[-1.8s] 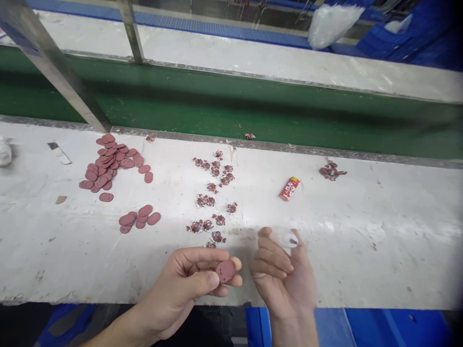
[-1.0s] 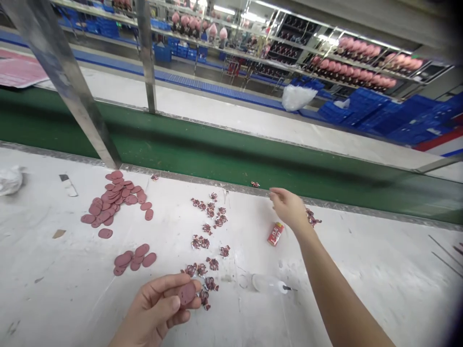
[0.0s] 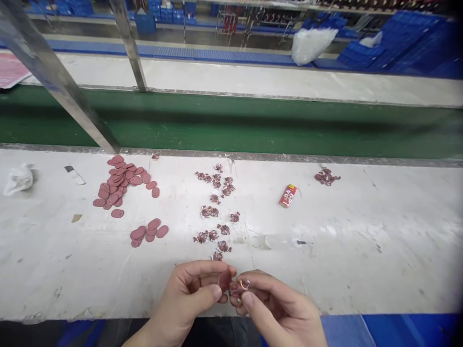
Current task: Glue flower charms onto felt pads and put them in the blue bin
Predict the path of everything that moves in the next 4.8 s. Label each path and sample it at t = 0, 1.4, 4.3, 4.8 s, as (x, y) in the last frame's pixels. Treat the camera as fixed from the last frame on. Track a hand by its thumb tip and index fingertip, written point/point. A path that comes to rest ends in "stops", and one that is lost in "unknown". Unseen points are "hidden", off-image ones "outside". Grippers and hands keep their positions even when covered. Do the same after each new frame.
maroon and silver flower charm: hidden (232, 283) (277, 317) (275, 315)
maroon oval felt pad: (225, 280) (227, 286) (275, 319) (274, 317)
left hand: (226, 282)/(229, 267) (227, 287)/(226, 296) unknown

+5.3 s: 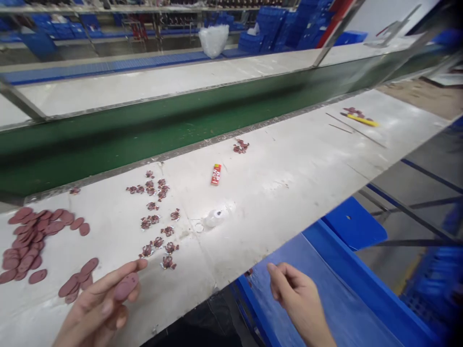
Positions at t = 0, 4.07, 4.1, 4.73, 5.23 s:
clear plastic glue bottle: (213, 219) (210, 260) (208, 251) (200, 222) (200, 222)
maroon and silver flower charm: hidden (30, 190) (30, 190) (30, 190) (68, 171)
maroon oval felt pad: (125, 287) (147, 292) (146, 291) (118, 290) (62, 325)
left hand: (120, 289)/(130, 263) (145, 296)/(153, 271) (145, 295)/(153, 271) (111, 287)/(125, 272) (45, 331)/(73, 302)
right hand: (264, 261)/(275, 287) (211, 238)/(200, 246) (211, 238)/(200, 246) (224, 233)/(194, 236) (75, 165)/(83, 168)

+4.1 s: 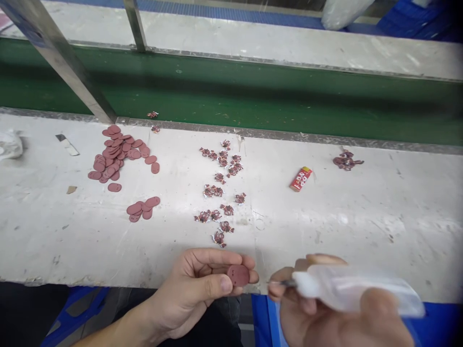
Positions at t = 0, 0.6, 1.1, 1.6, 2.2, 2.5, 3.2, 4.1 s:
clear plastic glue bottle: (351, 289) (313, 237) stops
maroon and silver flower charm: (153, 115) (153, 115) (169, 108) (179, 145) (213, 261) (220, 261) (223, 262) (224, 260)
maroon oval felt pad: (237, 276) (200, 252) (161, 254) (162, 234) (210, 262) (215, 262) (220, 264) (221, 262)
left hand: (239, 281)/(244, 257) (194, 245)/(206, 237) (147, 255)/(163, 239) (153, 239)/(160, 225) (211, 271)/(212, 248) (218, 271)/(212, 265) (221, 270)/(217, 276) (219, 267)/(220, 274)
right hand: (364, 277)/(316, 267) (373, 277)/(306, 249) (172, 104)/(174, 111) unknown

